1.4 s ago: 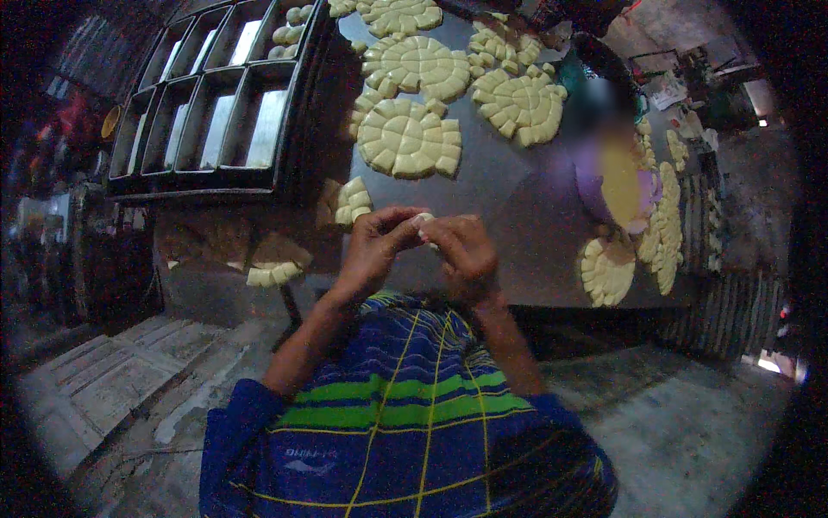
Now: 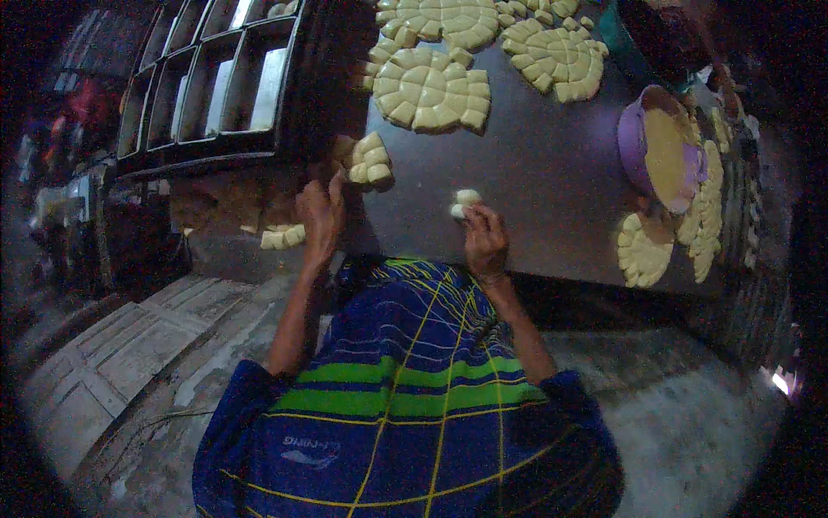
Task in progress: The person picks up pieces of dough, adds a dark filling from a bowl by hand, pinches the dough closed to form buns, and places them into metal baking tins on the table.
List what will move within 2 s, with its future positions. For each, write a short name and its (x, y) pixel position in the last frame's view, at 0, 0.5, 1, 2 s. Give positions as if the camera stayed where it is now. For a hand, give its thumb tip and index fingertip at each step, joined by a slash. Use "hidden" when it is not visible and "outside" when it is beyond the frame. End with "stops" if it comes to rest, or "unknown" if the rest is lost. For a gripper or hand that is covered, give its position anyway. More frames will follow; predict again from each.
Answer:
small round dough bun: (459, 210) (467, 206) (494, 207) (561, 213)
small cut dough piece: (322, 174) (304, 185) (414, 169) (592, 246)
left hand: (340, 180)/(326, 173) (294, 191)/(293, 187) (381, 190)/(380, 178) (628, 250)/(641, 224)
right hand: (467, 224)/(468, 209) (450, 207)/(461, 188) (423, 170)/(418, 167) (571, 246)/(574, 226)

